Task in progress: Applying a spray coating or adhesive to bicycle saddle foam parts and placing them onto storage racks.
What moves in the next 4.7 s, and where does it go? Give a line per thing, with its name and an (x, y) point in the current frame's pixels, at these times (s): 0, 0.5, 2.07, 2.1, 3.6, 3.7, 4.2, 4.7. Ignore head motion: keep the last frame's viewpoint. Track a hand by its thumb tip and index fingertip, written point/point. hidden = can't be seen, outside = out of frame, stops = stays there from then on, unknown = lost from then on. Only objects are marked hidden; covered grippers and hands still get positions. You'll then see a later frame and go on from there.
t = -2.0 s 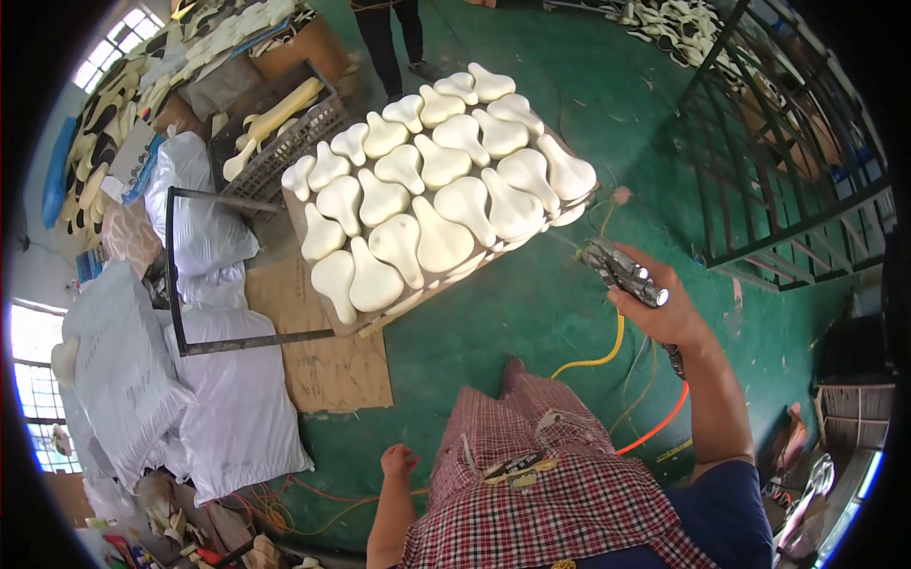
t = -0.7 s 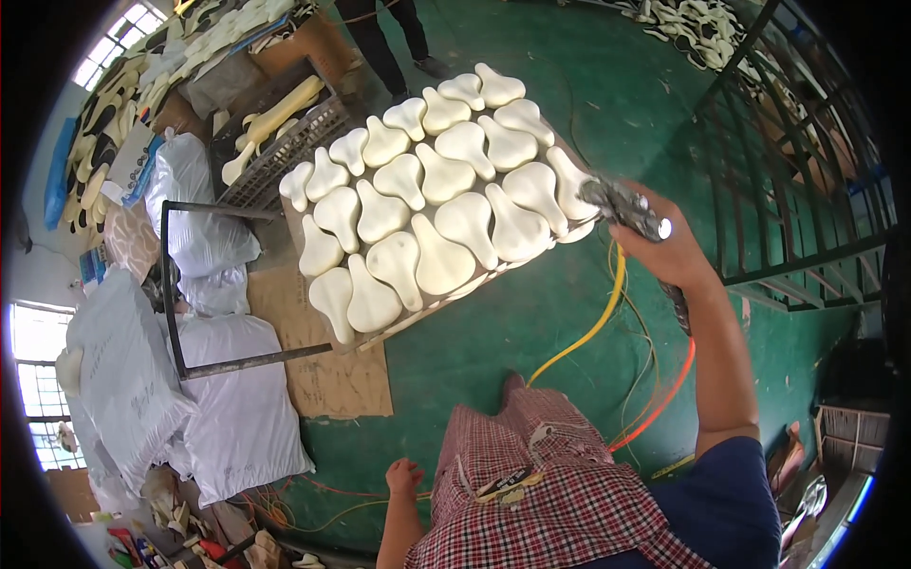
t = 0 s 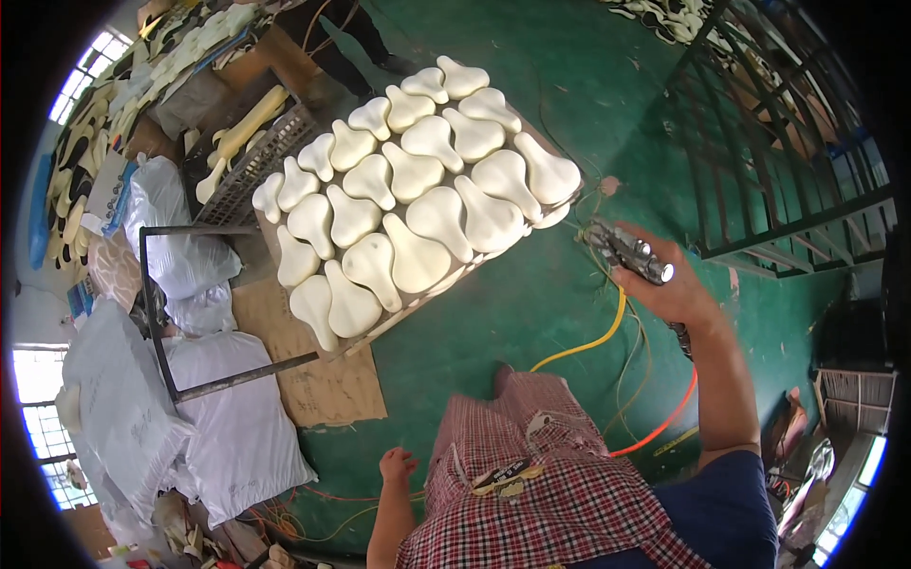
metal spray gun with hoses: (628, 253) (651, 294) (660, 246) (661, 245) (632, 142) (646, 148) (681, 191) (691, 235)
left hand: (401, 448)/(401, 447) (400, 440)/(402, 440) (398, 439)/(400, 439) (399, 439)/(400, 439) (399, 446)/(401, 445) (399, 442)/(400, 441) (399, 435)/(401, 433) (399, 431)/(400, 429)
right hand: (624, 281)/(617, 236) (645, 318)/(641, 272) (654, 263)/(650, 222) (654, 264)/(652, 223) (622, 160)/(620, 129) (631, 164)/(628, 134) (669, 211)/(665, 175) (685, 253)/(681, 217)

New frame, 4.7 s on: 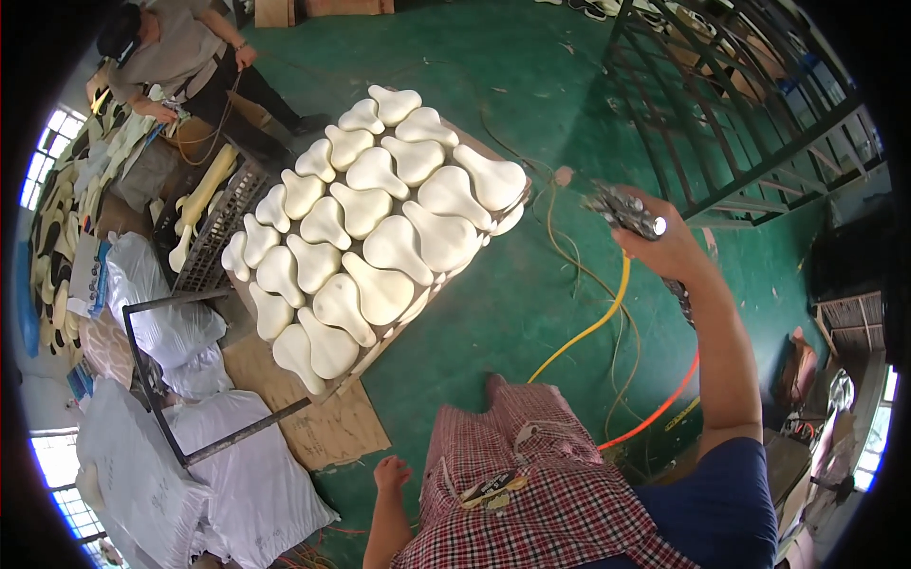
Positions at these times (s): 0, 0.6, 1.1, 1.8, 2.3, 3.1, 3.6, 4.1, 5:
metal spray gun with hoses: (628, 213) (642, 246) (642, 227) (574, 222) (534, 290) (482, 367) (636, 429) (667, 406) (660, 310)
left hand: (397, 458)/(398, 456) (401, 465)/(401, 462) (397, 460)/(398, 458) (401, 490)/(404, 487) (399, 524)/(404, 521) (422, 533)/(421, 531) (409, 373)/(404, 372) (467, 320)/(467, 323) (444, 336)/(449, 338)
right hand: (623, 234)/(614, 197) (638, 265)/(633, 225) (633, 251)/(627, 211) (564, 240)/(568, 218) (376, 362)/(386, 343) (490, 388)/(481, 367) (626, 439)/(628, 431) (656, 424)/(656, 412) (656, 327)/(651, 307)

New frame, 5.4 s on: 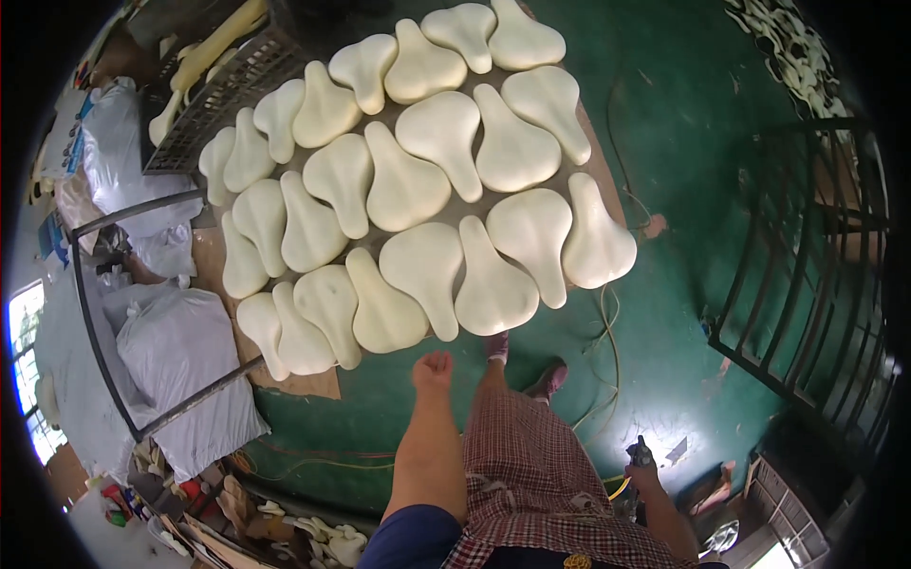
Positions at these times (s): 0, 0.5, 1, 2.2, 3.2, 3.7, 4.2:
metal spray gun with hoses: (641, 455) (623, 454) (622, 453) (604, 463) (723, 538) (737, 538) outside
wooden board of white foam saddles: (403, 196) (402, 186) (404, 177) (654, 106) hidden hidden hidden
left hand: (427, 358)/(431, 355) (415, 337)/(421, 326) (410, 334)/(418, 324) (555, 185)/(571, 172) (876, 373)/(877, 360) (822, 481)/(824, 476) outside
right hand: (626, 470)/(633, 448) (610, 467)/(618, 446) (609, 466)/(622, 444) (597, 465)/(606, 455) (719, 548)/(722, 530) (729, 549)/(741, 534) outside/(597, 558)

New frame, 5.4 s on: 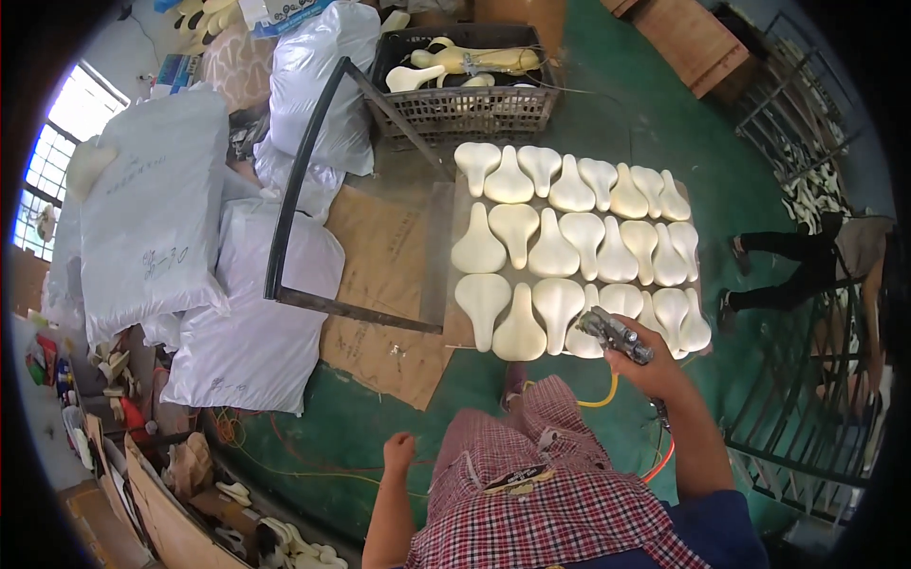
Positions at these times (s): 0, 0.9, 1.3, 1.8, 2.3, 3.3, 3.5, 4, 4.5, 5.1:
metal spray gun with hoses: (616, 334) (612, 385) (621, 426) (617, 472) (668, 422) (639, 481) (632, 494) (634, 503) (653, 482) (714, 421)
left hand: (409, 439)/(408, 434) (391, 471)/(393, 467) (409, 483)/(410, 480) (410, 493)/(411, 488) (413, 507)/(414, 504) (415, 501)/(416, 496) (407, 502)/(407, 497) (409, 500)/(410, 497) (464, 493)/(463, 489) (459, 500)/(456, 494)
right hand: (610, 356)/(608, 321) (595, 408)/(607, 368) (608, 444)/(619, 409) (605, 486)/(614, 457) (654, 441)/(668, 408) (629, 493)/(643, 466) (616, 511)/(631, 482) (621, 515)/(637, 486) (648, 493)/(656, 464) (705, 436)/(715, 405)

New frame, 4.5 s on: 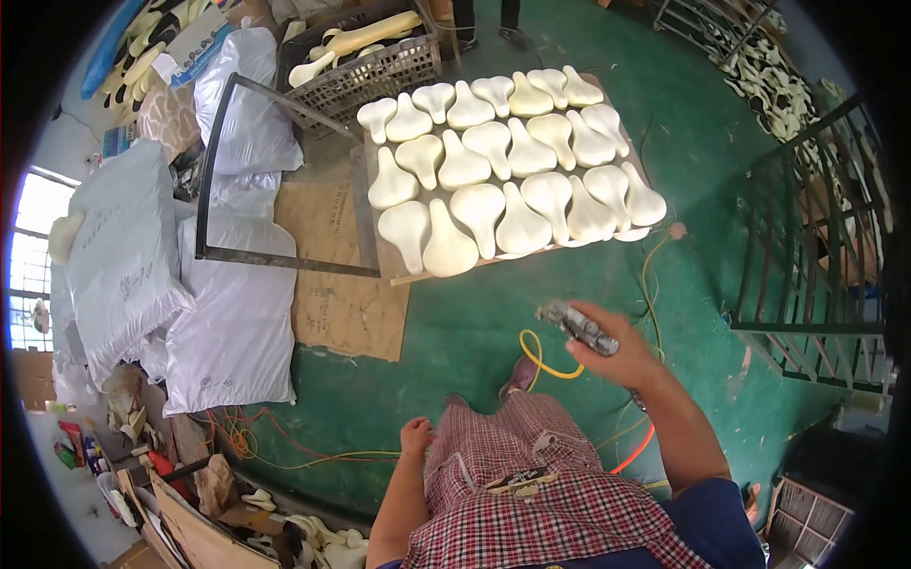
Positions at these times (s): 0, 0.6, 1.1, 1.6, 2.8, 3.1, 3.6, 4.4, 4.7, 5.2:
metal spray gun with hoses: (579, 327) (623, 224) (620, 235) (612, 338) (664, 231) (661, 226) (667, 287) (669, 348) (679, 297) (694, 231)
right hand: (577, 344)/(574, 304) (617, 244)/(617, 207) (614, 260)/(612, 224) (612, 360)/(607, 319) (660, 247)/(659, 212) (659, 247)/(659, 213) (662, 304)/(664, 264) (663, 365)/(670, 327) (670, 318)/(675, 279) (686, 249)/(689, 213)

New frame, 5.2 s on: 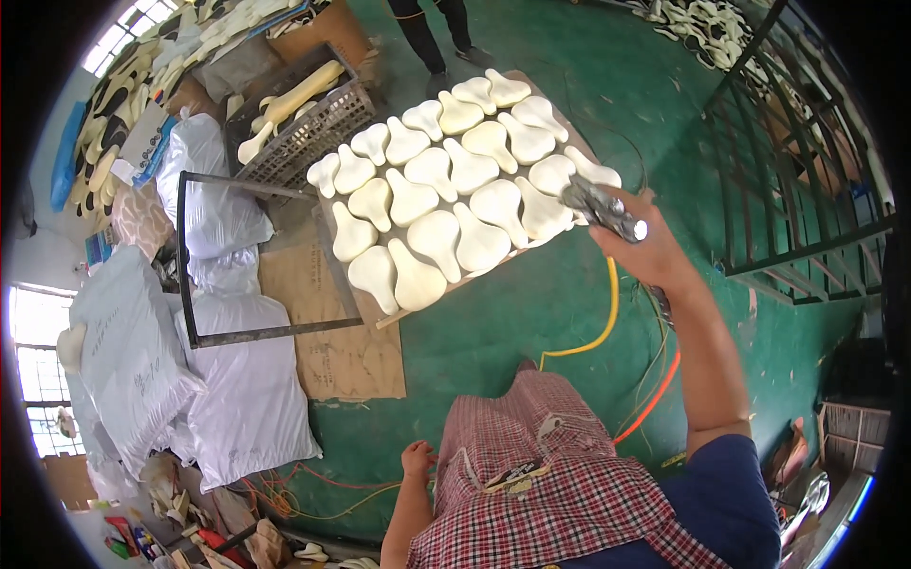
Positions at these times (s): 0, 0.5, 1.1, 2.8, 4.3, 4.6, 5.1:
metal spray gun with hoses: (605, 209) (638, 285) (646, 302) (659, 292) (660, 171) (666, 176) (683, 165)
left hand: (425, 443)/(424, 440) (424, 436)/(425, 433) (426, 431)/(427, 427) (421, 429)/(421, 423) (438, 419)/(439, 417) (440, 411)/(440, 409) (450, 401)/(449, 398)
right hand: (601, 232)/(596, 192) (638, 306)/(635, 265) (645, 324)/(643, 281) (656, 309)/(652, 269) (659, 186)/(656, 155) (665, 191)/(661, 162) (679, 178)/(675, 150)

